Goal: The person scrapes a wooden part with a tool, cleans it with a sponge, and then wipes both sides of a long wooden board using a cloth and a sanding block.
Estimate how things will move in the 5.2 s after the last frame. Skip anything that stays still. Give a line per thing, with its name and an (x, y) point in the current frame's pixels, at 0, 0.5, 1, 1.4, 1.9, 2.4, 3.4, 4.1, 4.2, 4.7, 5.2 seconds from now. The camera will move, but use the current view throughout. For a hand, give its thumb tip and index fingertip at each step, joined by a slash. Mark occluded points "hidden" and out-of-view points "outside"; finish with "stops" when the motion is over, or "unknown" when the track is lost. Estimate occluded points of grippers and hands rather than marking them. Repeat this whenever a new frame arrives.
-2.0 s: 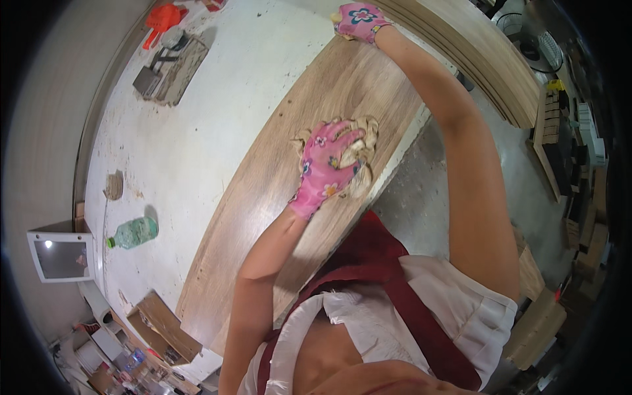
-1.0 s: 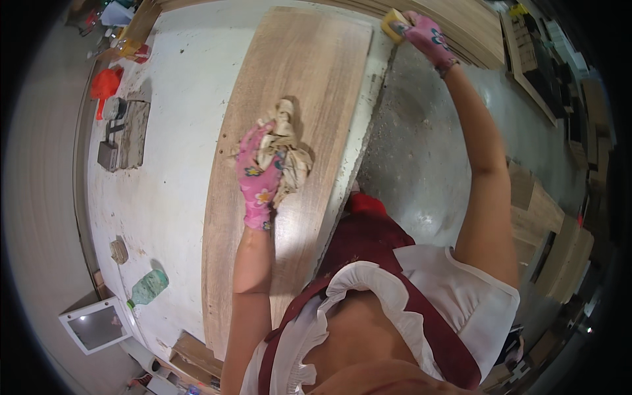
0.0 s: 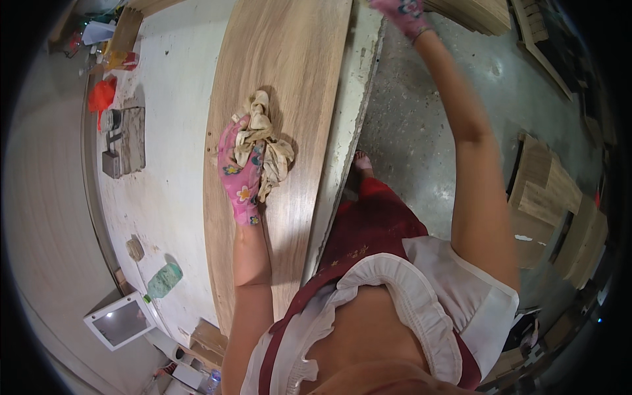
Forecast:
crumpled beige cloth: (262, 146) (261, 141) (239, 261) (238, 280) (240, 326) (252, 322) (237, 333) (245, 335) (241, 340) (278, 349) (276, 349)
yellow sanding block: (341, 97) (326, 178) (333, 149) (300, 320) (300, 295) (290, 357) (243, 239) (244, 234) (240, 237) stops
long wooden board: (265, 158) (265, 158) (271, 241) (277, 242) (273, 244) (267, 272) (257, 277) (260, 234) (257, 235) (265, 231) (268, 232)
left hand: (261, 142)/(247, 120) (262, 138)/(246, 116) (242, 259)/(229, 245) (238, 280)/(222, 272) (238, 326)/(225, 325) (240, 320)/(223, 318) (233, 338)/(221, 332) (246, 338)/(231, 337) (238, 343)/(223, 339) (287, 339)/(277, 341) (285, 345)/(275, 342)
right hand: outside (329, 191)/(323, 161) (331, 157)/(337, 133) (308, 320)/(298, 312) (304, 302)/(296, 290) (298, 358)/(286, 353) (242, 245)/(239, 230) (244, 239)/(236, 227) (240, 241)/(233, 230) stops

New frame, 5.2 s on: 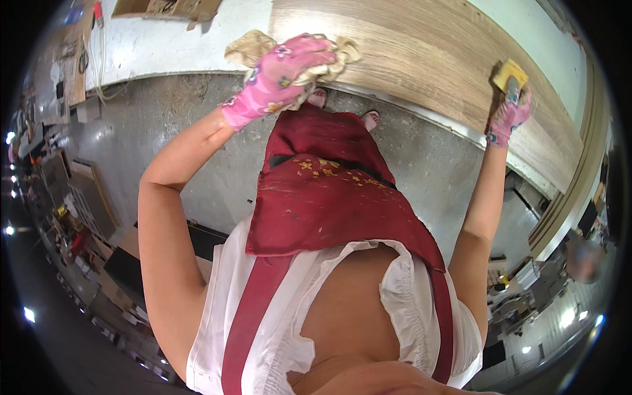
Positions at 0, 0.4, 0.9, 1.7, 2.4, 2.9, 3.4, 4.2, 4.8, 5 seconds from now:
crumpled beige cloth: (296, 61) (392, 70) (457, 16) (548, 90) (541, 148) (516, 123) (491, 107) (172, 42) (450, 84) (411, 74)
yellow sanding block: (511, 77) (504, 73) (495, 72) (517, 128) (512, 138) (501, 190) (539, 125) (547, 124) (549, 131) (551, 133)
long wooden board: (439, 57) (429, 49) (462, 70) (540, 127) (538, 126) (499, 81) (437, 37) (413, 36) (418, 39) (408, 35)
left hand: (314, 79)/(342, 64) (397, 89)/(417, 84) (489, 25)/(490, 19) (555, 98)/(564, 98) (530, 169)/(540, 184) (505, 147)/(525, 168) (487, 135)/(513, 155) (178, 56)/(176, 21) (471, 125)/(501, 125) (444, 102)/(472, 94)
right hand: (512, 80)/(517, 77) (502, 78)/(514, 72) (492, 74)/(505, 68) (513, 136)/(521, 121) (508, 143)/(519, 129) (504, 199)/(512, 187) (552, 129)/(552, 127) (547, 132)/(552, 131) (554, 133)/(555, 132) (554, 137)/(555, 135)

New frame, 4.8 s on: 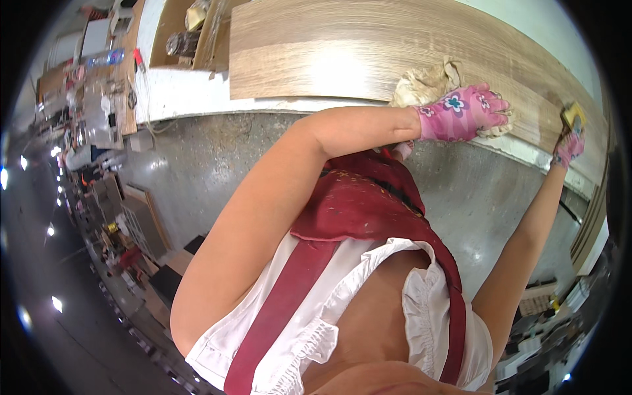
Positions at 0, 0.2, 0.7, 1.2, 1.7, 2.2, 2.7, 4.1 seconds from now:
crumpled beige cloth: (442, 91) (392, 91) (210, 93) (305, 78) (501, 105) (570, 145) (586, 159) (506, 30)
yellow sanding block: (573, 117) (575, 118) (574, 114) (572, 121) (569, 130) (569, 207) (561, 126) (561, 126)
long wooden board: (425, 54) (416, 53) (412, 58) (417, 63) (463, 46) (540, 86) (546, 93) (514, 86)
left hand: (475, 129)/(505, 120) (434, 110)/(455, 93) (204, 73)/(199, 61) (312, 104)/(343, 77) (503, 140)/(537, 152) (562, 166)/(579, 178) (584, 180)/(595, 190) (521, 29)/(522, 12)
right hand: (577, 118)/(579, 117) (579, 121)/(579, 119) (577, 118)/(579, 118) (577, 123)/(578, 119) (581, 133)/(574, 129) (570, 218)/(572, 192) (563, 137)/(558, 119) (564, 133)/(567, 117)

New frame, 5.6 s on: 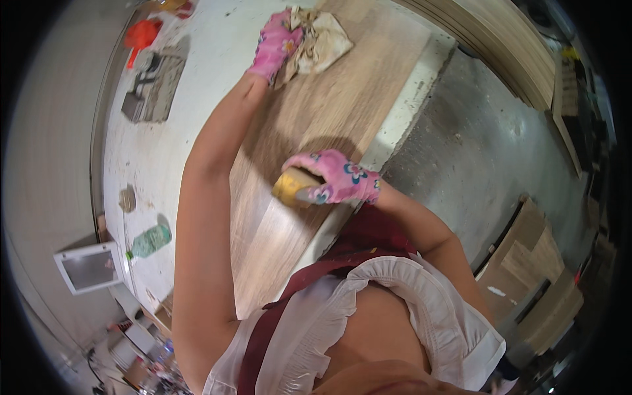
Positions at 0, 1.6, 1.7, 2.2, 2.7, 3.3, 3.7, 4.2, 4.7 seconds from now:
crumpled beige cloth: (311, 41) (362, 152) (392, 96) (405, 69) (317, 229) (245, 334) (262, 269) (249, 300) (228, 347)
yellow sanding block: (294, 188) (447, 187) (444, 180) (472, 81) (364, 6) (369, 5) outside outside outside
long wooden board: (291, 143) (280, 151) (280, 151) (280, 151) (280, 185) (272, 202) (268, 189) (274, 177) (270, 184)
left hand: (301, 32)/(292, 13) (359, 166)/(375, 129) (402, 107)/(412, 74) (415, 85)/(420, 59) (327, 237)/(318, 222) (243, 335)/(234, 334) (289, 273)/(267, 267) (261, 292)/(246, 298) (220, 350)/(215, 351)
right hand: (302, 196)/(291, 168) (463, 194)/(443, 161) (460, 184)/(441, 152) (490, 84)/(473, 58) (369, 11)/outside (366, 1)/outside outside outside (379, 3)/outside

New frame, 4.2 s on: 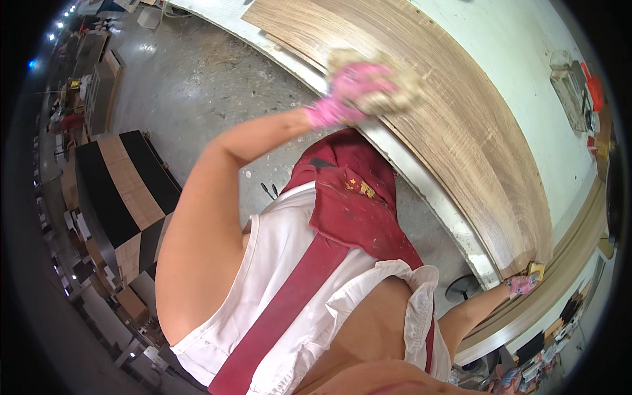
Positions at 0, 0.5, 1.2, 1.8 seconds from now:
crumpled beige cloth: (380, 84) (240, 7) (471, 91) (541, 230)
yellow sanding block: (535, 271) (533, 271) (528, 285) (524, 287)
long wooden board: (444, 114) (435, 102) (461, 159) (493, 183)
left hand: (386, 103)/(396, 89) outside (464, 94)/(491, 96) (537, 243)/(548, 247)
right hand: (539, 273)/(538, 269) (530, 268)/(535, 270) (527, 291)/(527, 287) (518, 296)/(524, 289)

